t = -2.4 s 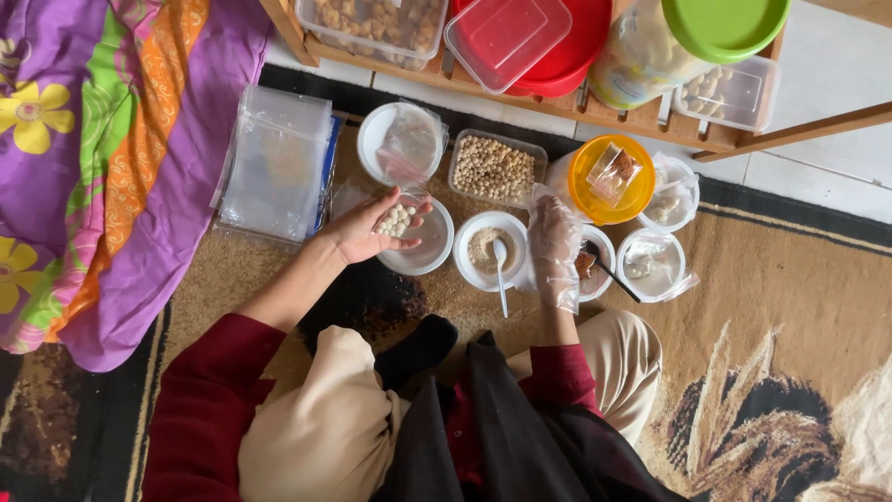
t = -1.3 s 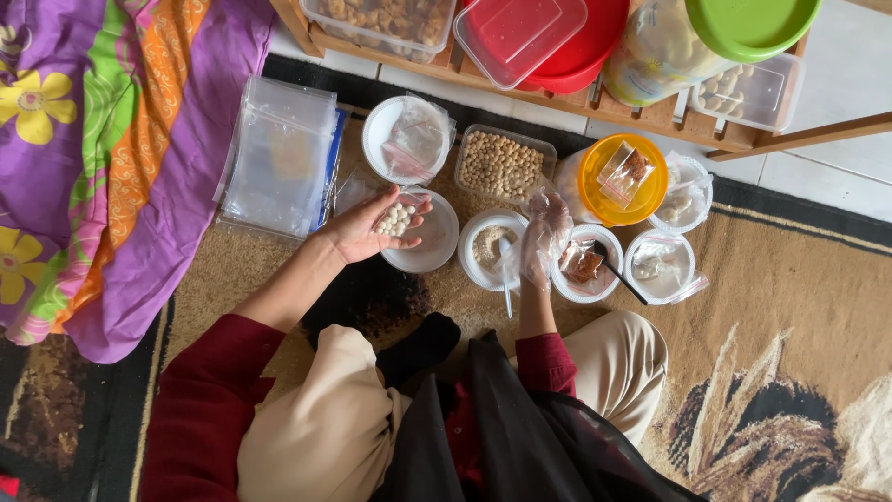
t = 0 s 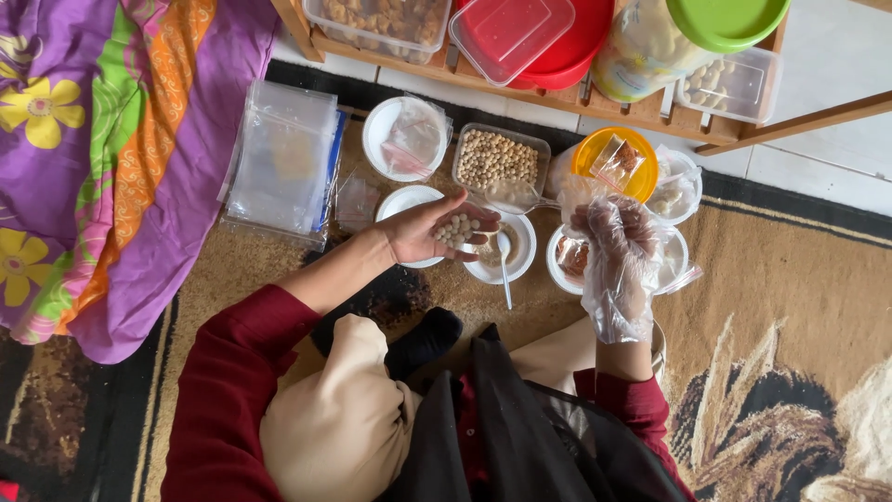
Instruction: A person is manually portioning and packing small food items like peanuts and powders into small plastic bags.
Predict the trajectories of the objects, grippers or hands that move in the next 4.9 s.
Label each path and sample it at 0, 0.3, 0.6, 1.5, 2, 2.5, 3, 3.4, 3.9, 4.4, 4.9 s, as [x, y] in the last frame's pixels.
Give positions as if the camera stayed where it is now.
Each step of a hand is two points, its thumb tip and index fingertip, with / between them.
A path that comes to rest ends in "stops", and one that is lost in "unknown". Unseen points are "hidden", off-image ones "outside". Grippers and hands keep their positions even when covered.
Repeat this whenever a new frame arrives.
small clear bag of peanuts: [456, 230] [459, 236] [462, 239] [417, 215] [406, 211] [409, 213] [408, 214] [410, 211] [448, 225] [451, 245] [455, 245]
clear plastic spoon: [519, 195] [516, 205] [513, 210] [518, 184] hidden hidden hidden hidden [511, 190] [505, 218] [503, 226]
left hand: [465, 185]/[488, 217] [465, 190]/[492, 224] [467, 193]/[497, 227] [414, 167]/[433, 199] [396, 163]/[418, 196] [403, 166]/[423, 198] [402, 167]/[422, 200] [409, 167]/[424, 196] [450, 182]/[476, 209] [460, 200]/[487, 233] [463, 203]/[493, 235]
right hand: [595, 202]/[598, 208] [597, 209]/[602, 214] [589, 212]/[590, 214] [528, 215]/[526, 182] [544, 187]/[547, 185] [542, 183]/[539, 184] [540, 181]/[540, 178] [553, 181]/[553, 184] [580, 201]/[584, 205] [581, 228]/[586, 233] [566, 260]/[559, 255]

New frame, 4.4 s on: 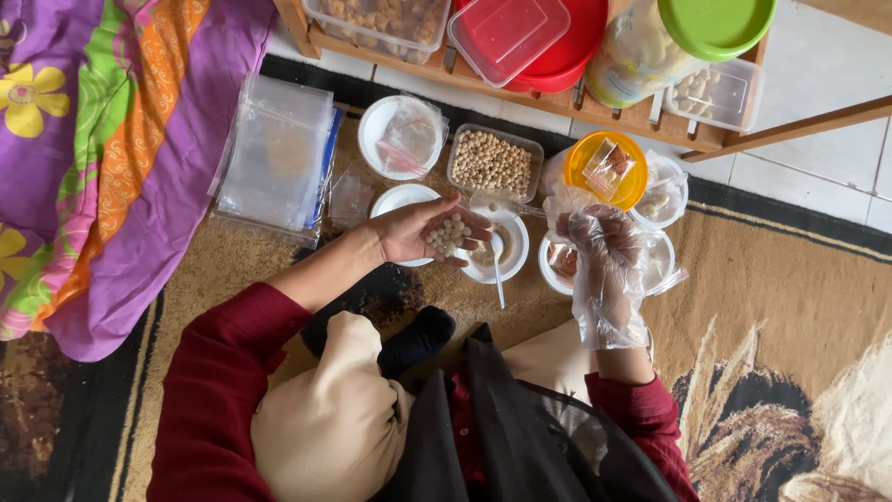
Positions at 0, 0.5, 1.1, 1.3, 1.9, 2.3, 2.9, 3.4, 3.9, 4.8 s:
small clear bag of peanuts: [447, 233] [451, 233] [452, 230] [449, 230] [394, 194] [386, 187] [387, 190] [462, 194] [537, 213] [605, 237]
clear plastic spoon: [502, 205] [500, 212] [501, 210] [512, 187] [517, 175] [489, 166] [413, 230] hidden hidden hidden
left hand: [457, 188]/[483, 222] [460, 191]/[488, 224] [456, 186]/[486, 220] [460, 201]/[485, 213] [393, 166]/[415, 164] [385, 162]/[403, 162] [388, 161]/[401, 164] [461, 193]/[467, 187] [545, 217]/[545, 209] [601, 226]/[605, 224]
right hand: [576, 216]/[580, 220] [562, 246]/[555, 240] [563, 243]/[559, 244] [582, 221]/[579, 219] [516, 194]/[511, 182] [495, 185]/[481, 179] [417, 259]/[415, 249] [484, 220]/[484, 206] [555, 212]/[553, 207] [627, 233]/[620, 239]

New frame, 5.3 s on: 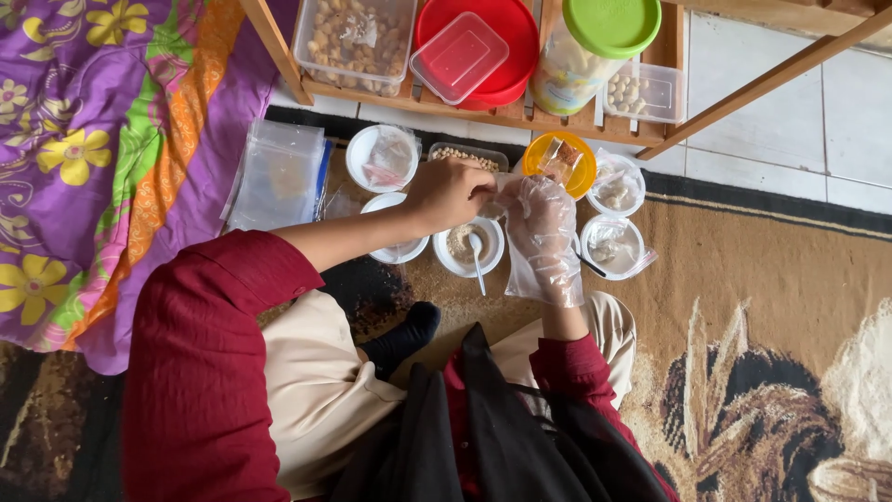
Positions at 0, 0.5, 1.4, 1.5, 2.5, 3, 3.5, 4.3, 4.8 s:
small clear bag of peanuts: [493, 201] [486, 205] [481, 218] [478, 212] [488, 220] [488, 220] [489, 225] [576, 163] [561, 173]
left hand: [486, 193]/[490, 195] [472, 203]/[475, 204] [464, 209]/[465, 214] [459, 210]/[460, 213] [482, 233]/[481, 214] [487, 230]/[485, 210] [483, 230]/[481, 208] [426, 223]/[425, 201] [390, 232]/[388, 220]
right hand: [511, 193]/[503, 201] [507, 207]/[498, 208] [509, 210]/[502, 213] [513, 211]/[510, 213] [496, 213]/[504, 210] [487, 221]/[500, 218] [509, 205]/[515, 211] [593, 154]/[592, 149] [498, 117]/[504, 82]

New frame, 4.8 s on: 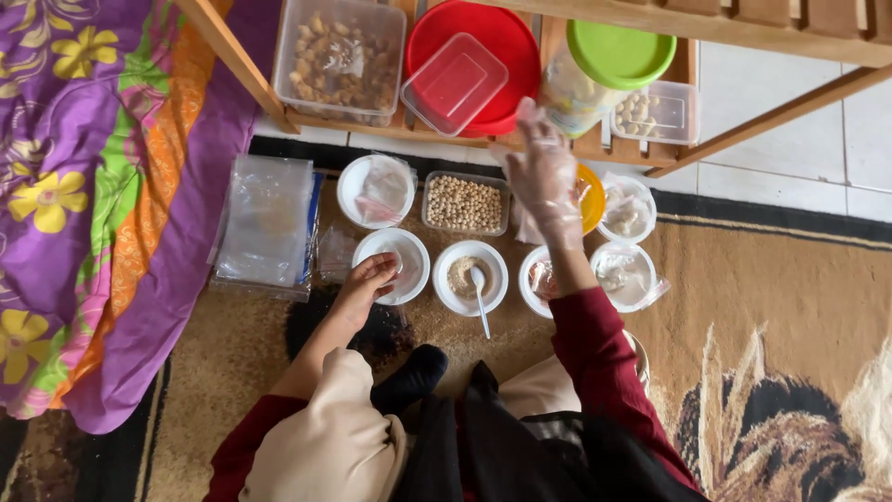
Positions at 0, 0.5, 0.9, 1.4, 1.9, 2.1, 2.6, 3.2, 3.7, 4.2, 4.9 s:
small clear bag of peanuts: [572, 204] [553, 206] stops
clear rectangular container lid: [454, 84] [454, 115] [465, 202] [460, 194] [461, 206] [459, 203] [451, 202] [462, 202] stops
small empty clear zip bag: hidden hidden hidden hidden hidden hidden hidden [378, 193] [368, 191] [373, 195] [449, 224]
left hand: [396, 270]/[394, 256] [376, 280]/[377, 268] [369, 278]/[371, 266] [368, 232]/[374, 221] [378, 231]/[387, 206] [372, 228]/[381, 206] [364, 183]/[362, 174] [357, 179]/[357, 178] [369, 184]/[367, 184] [368, 201]/[363, 178] [455, 265]/[441, 176]
right hand: [510, 155]/[517, 119] [436, 157]/[425, 155] [456, 208]/[429, 203] [442, 196]/[426, 193] [426, 227]/[429, 194] [426, 213]/[446, 171] [425, 203]/[434, 172] [398, 211]/[404, 192] [372, 190]/[373, 190] [406, 174]/[402, 176] [470, 253]/[470, 245]

